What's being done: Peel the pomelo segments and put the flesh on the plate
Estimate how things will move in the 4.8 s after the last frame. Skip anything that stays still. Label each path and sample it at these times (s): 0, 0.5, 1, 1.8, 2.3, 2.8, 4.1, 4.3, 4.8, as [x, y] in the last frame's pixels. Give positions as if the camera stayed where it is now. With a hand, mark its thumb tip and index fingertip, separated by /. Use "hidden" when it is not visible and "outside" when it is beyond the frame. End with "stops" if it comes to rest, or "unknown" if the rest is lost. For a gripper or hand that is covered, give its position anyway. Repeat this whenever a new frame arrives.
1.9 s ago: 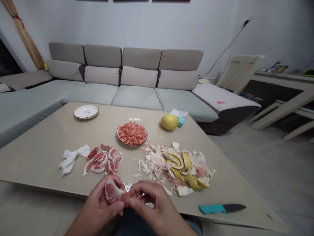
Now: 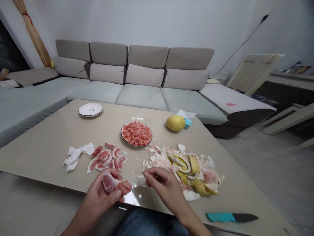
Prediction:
pink pomelo segment: [116, 186] [119, 186] [119, 188] [118, 190] [117, 191] [118, 189] [123, 183] [127, 189] [123, 196]
left hand: [123, 188]/[118, 178] [127, 190]/[121, 179] [127, 192]/[121, 182] [126, 193]/[117, 190] [125, 194]/[116, 190] [119, 180]/[121, 179] [124, 176]/[123, 175] [127, 184]/[127, 179] [126, 187]/[125, 185]
right hand: [144, 172]/[143, 178] [141, 189]/[139, 172] [134, 185]/[132, 185] [136, 188]/[134, 184] [136, 183]/[133, 180] [144, 172]/[140, 173] [148, 179]/[143, 176] [132, 212]/[134, 177] [132, 197]/[128, 195]

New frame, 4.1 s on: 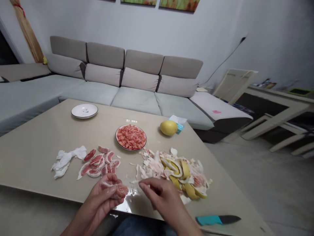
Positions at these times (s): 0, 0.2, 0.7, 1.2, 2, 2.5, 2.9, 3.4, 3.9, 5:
pink pomelo segment: [117, 190] [121, 197] [117, 205] [120, 209] [108, 230] [101, 232] [106, 223] [102, 233] [101, 233] [104, 224]
left hand: [118, 183]/[117, 182] [122, 191]/[121, 185] [121, 195]/[119, 193] [121, 194]/[120, 192] [120, 197]/[120, 221] [126, 201]/[125, 203] [127, 196]/[123, 200] [127, 201]/[124, 207] [127, 205]/[125, 210] [125, 192]/[125, 198]
right hand: [142, 185]/[138, 182] [126, 222]/[129, 184] [127, 206]/[122, 204] [127, 213]/[121, 213] [135, 199]/[132, 203] [126, 204]/[127, 212] [128, 212]/[129, 187] [123, 209]/[125, 205] [130, 206]/[127, 205] [122, 200]/[123, 198]

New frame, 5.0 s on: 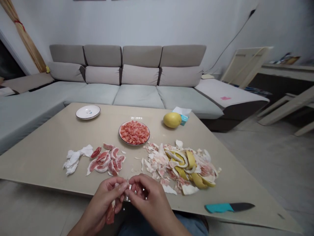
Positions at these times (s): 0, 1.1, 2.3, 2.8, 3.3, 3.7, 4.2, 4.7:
pink pomelo segment: [111, 211] [119, 196] [148, 164] [136, 184] [136, 181] [133, 186] [132, 186] [134, 183]
left hand: [128, 182]/[129, 189] [129, 181]/[129, 186] [153, 148]/[153, 149] [141, 160]/[143, 158] [141, 168]/[143, 164] [137, 171]/[141, 166] [135, 170]/[140, 164] [138, 172]/[140, 164]
right hand: [126, 190]/[127, 188] [134, 121]/[134, 120] [158, 170]/[153, 169] [143, 187]/[136, 189] [143, 181]/[141, 190] [140, 190]/[142, 192] [150, 174]/[147, 173] [139, 189]/[134, 194]

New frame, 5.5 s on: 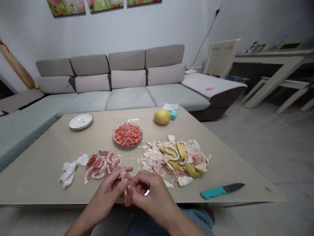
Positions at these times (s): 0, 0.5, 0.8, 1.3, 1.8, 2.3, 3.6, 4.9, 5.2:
pink pomelo segment: [127, 189] [125, 186] [124, 185] [120, 185] [104, 174] [115, 172] [122, 180] [115, 178] [114, 181]
left hand: [126, 177]/[131, 166] [126, 180]/[128, 170] [126, 181]/[128, 173] [121, 182]/[122, 168] [106, 173]/[102, 159] [110, 168]/[111, 158] [122, 177]/[116, 169] [125, 178]/[118, 165] [127, 178]/[121, 176]
right hand: [132, 189]/[130, 194] [133, 181]/[135, 184] [133, 175]/[135, 179] [141, 168]/[141, 173] [153, 159]/[153, 163] [146, 164]/[147, 167] [127, 179]/[128, 180] [130, 180]/[127, 184] [129, 183]/[124, 189]

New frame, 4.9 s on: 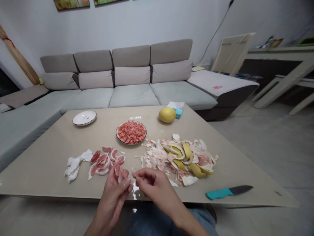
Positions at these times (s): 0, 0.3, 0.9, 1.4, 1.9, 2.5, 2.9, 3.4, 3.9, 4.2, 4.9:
pink pomelo segment: [120, 175] [119, 178] [118, 182] [124, 129] [125, 160] [123, 180] [126, 184] [126, 185] [124, 190] [125, 193] [119, 190]
left hand: [130, 176]/[123, 163] [133, 175]/[126, 173] [122, 171]/[122, 171] [133, 126]/[126, 126] [123, 153]/[127, 150] [121, 178]/[123, 169] [123, 175]/[129, 170] [126, 181]/[129, 168] [127, 176]/[130, 171] [127, 177]/[131, 175] [120, 176]/[122, 166]
right hand: [135, 177]/[131, 182] [134, 180]/[129, 187] [150, 163]/[149, 168] [158, 165]/[157, 171] [148, 167]/[145, 168] [127, 185]/[128, 190] [128, 185]/[132, 190] [134, 186]/[138, 191] [126, 190]/[130, 194] [132, 188]/[135, 194] [119, 185]/[126, 199]

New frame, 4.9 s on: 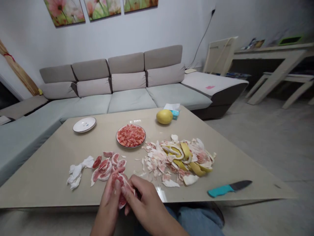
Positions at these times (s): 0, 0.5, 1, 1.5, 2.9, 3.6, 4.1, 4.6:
pink pomelo segment: [122, 192] [123, 198] [114, 200] [124, 198] [124, 207] [130, 191] [138, 180] [137, 179]
left hand: [121, 178]/[123, 169] [125, 183]/[133, 188] [115, 184]/[127, 188] [130, 205]/[127, 193] [123, 193]/[129, 181] [130, 178]/[132, 176] [137, 171]/[139, 168] [137, 169]/[138, 163]
right hand: [121, 187]/[129, 200] [133, 188]/[144, 204] [162, 157]/[169, 163] [169, 157]/[167, 157] [129, 198]/[131, 202] [136, 185]/[134, 187] [147, 175]/[144, 176] [142, 171]/[138, 171]

